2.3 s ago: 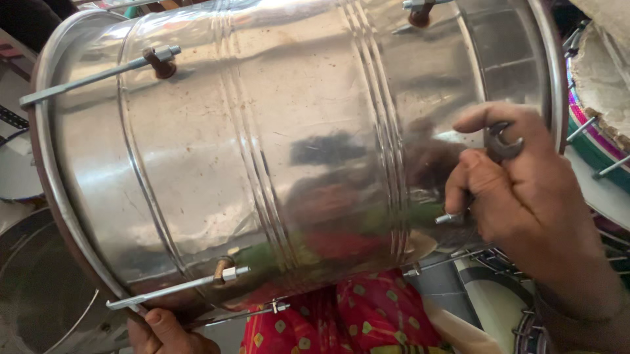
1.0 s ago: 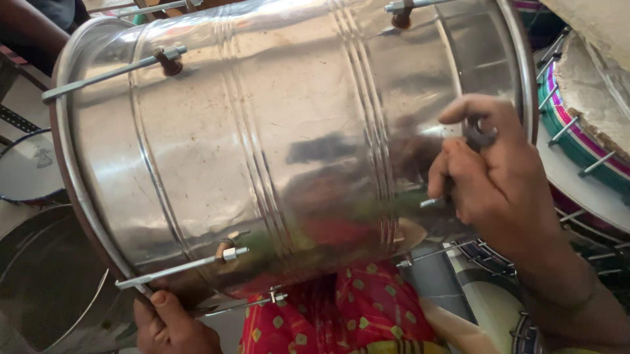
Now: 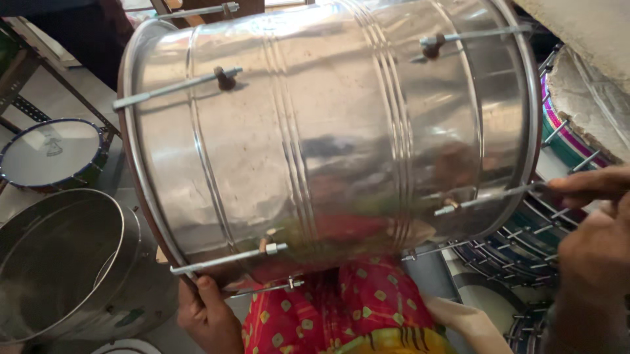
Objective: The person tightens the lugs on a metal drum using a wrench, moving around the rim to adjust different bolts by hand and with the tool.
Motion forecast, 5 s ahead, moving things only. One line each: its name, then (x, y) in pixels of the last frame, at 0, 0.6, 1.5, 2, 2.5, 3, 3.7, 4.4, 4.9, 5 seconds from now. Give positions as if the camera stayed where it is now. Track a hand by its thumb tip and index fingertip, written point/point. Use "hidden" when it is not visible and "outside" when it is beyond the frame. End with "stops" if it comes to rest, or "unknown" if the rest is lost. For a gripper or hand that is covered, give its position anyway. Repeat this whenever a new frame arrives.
large steel drum with tension rods: (330, 138) (333, 155) (338, 149) (338, 154) (345, 152) (329, 152) (340, 158) (324, 159) stops
steel open-ended wrench: (561, 194) (526, 223) (548, 209) (566, 197) (550, 198) (611, 207) (385, 304) (317, 305) (314, 248) (300, 304)
left hand: (203, 277)/(207, 262) (234, 310)/(217, 300) (230, 303)/(231, 296) (184, 291)/(182, 303) (181, 295)/(157, 291) (219, 283)/(200, 282) (203, 301)/(173, 304) (209, 297)/(193, 296) stops
right hand: (615, 199)/(574, 195) (517, 222)/(505, 224) (487, 242)/(477, 252) (557, 195)/(534, 187) (536, 195)/(522, 199) (592, 197)/(578, 201) (390, 305)/(396, 268) (336, 341)/(338, 338) (321, 241)/(328, 209) (314, 309)/(319, 284)

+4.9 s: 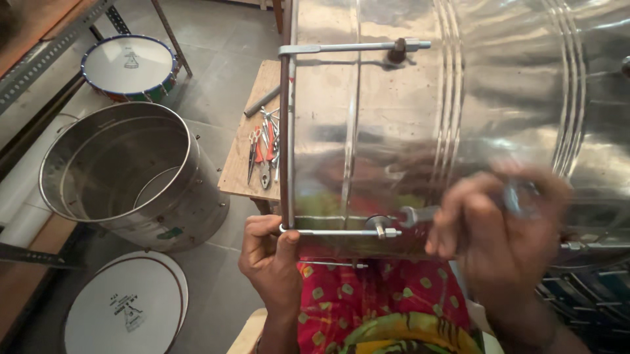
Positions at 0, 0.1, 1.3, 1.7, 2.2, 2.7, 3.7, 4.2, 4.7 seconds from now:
steel open-ended wrench: (468, 206) (451, 257) (420, 195) (418, 259) (459, 207) (429, 227) (457, 236) (418, 194) (412, 260)
left hand: (295, 229)/(281, 225) (296, 228)/(282, 225) (281, 227)/(282, 223) (284, 226)/(285, 222) (281, 225)/(279, 227) (281, 227)/(282, 230) (281, 230)/(280, 229) (280, 229)/(281, 228) (280, 235)/(287, 231)
right hand: (482, 201)/(504, 169) (463, 267)/(494, 241) (420, 197)/(414, 161) (432, 291)/(450, 276) (457, 198)/(466, 160) (415, 223)/(413, 205) (448, 228)/(447, 205) (418, 193)/(412, 155) (421, 305)/(425, 288)

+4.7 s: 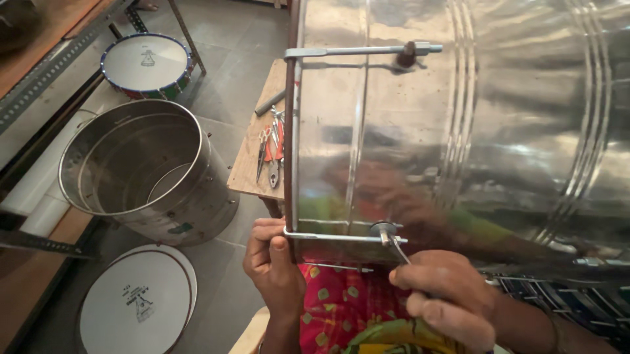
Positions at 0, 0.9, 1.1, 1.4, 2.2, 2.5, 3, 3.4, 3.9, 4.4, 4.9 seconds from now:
large steel drum with tension rods: (482, 130) (477, 127) (478, 127) (473, 127) (474, 128) (477, 125) (476, 129) (470, 126) (478, 127) (476, 122) (476, 133)
steel open-ended wrench: (409, 264) (418, 264) (427, 198) (451, 254) (457, 236) (413, 257) (441, 264) (403, 259) (446, 268) (431, 259) (479, 272)
left hand: (279, 237)/(287, 233) (298, 231)/(283, 222) (295, 232)/(282, 225) (296, 231)/(283, 224) (293, 234)/(281, 224) (293, 231)/(282, 222) (292, 233)/(281, 222) (290, 230)/(280, 219) (290, 235)/(279, 224) stops
right hand: (418, 309)/(421, 293) (421, 276)/(428, 271) (426, 194)/(423, 165) (450, 252)/(450, 233) (455, 234)/(468, 200) (412, 271)/(415, 270) (446, 278)/(448, 244) (391, 299)/(400, 285) (440, 282)/(456, 261) (414, 262)/(424, 238) (487, 280)/(503, 262)

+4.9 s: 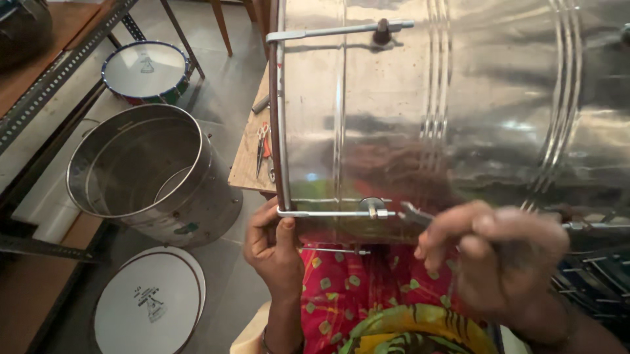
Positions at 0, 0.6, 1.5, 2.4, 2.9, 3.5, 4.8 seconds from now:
steel open-ended wrench: (458, 231) (433, 201) (393, 236) (414, 243) (421, 200) (403, 235) (399, 239)
right hand: (466, 238)/(478, 219) (425, 204)/(422, 191) (382, 268)/(397, 264) (417, 252)/(428, 247) (411, 197)/(415, 179) (407, 262)/(409, 261) (401, 260)/(418, 265)

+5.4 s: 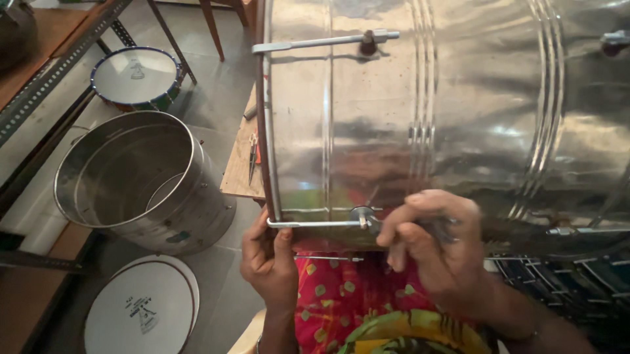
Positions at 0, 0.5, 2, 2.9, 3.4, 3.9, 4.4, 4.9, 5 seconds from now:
large steel drum with tension rods: (451, 118) (451, 118) (468, 106) (436, 86) (423, 98) (421, 92) (421, 80) (424, 81) (429, 80)
steel open-ended wrench: (413, 226) (383, 261) (605, 223) (607, 201) outside outside (590, 190) outside outside
left hand: (285, 229)/(269, 211) (285, 229)/(269, 210) (369, 222)/(358, 214) (357, 175)/(348, 162) (354, 199)/(343, 185) (352, 187)/(341, 175) (349, 157)/(342, 145) (346, 145)/(335, 130) (346, 145)/(339, 131)
right hand: (413, 227)/(423, 198) (366, 302)/(381, 297) outside/(584, 249) (594, 233)/outside outside outside (582, 215)/(608, 214) outside outside

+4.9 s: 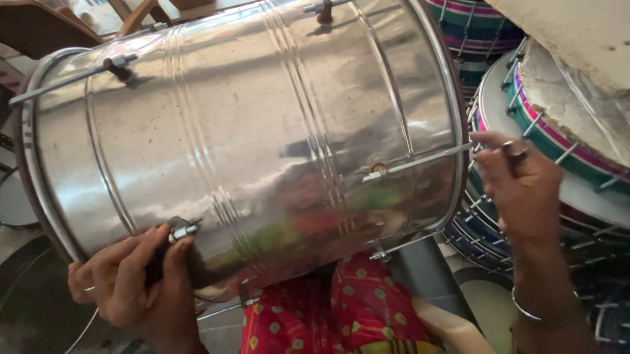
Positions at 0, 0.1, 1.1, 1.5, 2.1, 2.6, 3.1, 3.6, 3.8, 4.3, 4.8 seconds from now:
large steel drum with tension rods: (246, 152) (250, 150) (259, 139) (261, 144) (262, 142) (263, 142) (266, 139) (257, 154) (251, 154) (241, 156) (240, 158)
steel open-ended wrench: (512, 153) (501, 158) (479, 150) (476, 150) (471, 143) (473, 139) (472, 137) (469, 159) (456, 123) (390, 76) (383, 108)
left hand: (187, 239)/(162, 234) (186, 239)/(165, 235) (366, 169)/(367, 148) (368, 162)/(366, 143) (368, 158)/(366, 146) (359, 142)/(363, 133) (246, 155)/(205, 123) (194, 171)/(170, 163) (193, 170)/(168, 166) (198, 176)/(173, 170) (192, 174)/(167, 171)
right hand: (481, 152)/(476, 137) (470, 155)/(473, 136) (450, 143)/(469, 114) (446, 138)/(465, 111) (444, 134)/(461, 109) (442, 128)/(460, 102) (440, 130)/(454, 101) (459, 163)/(445, 167) (457, 107)/(456, 112) (387, 28)/(384, 12) (387, 80)/(388, 69)

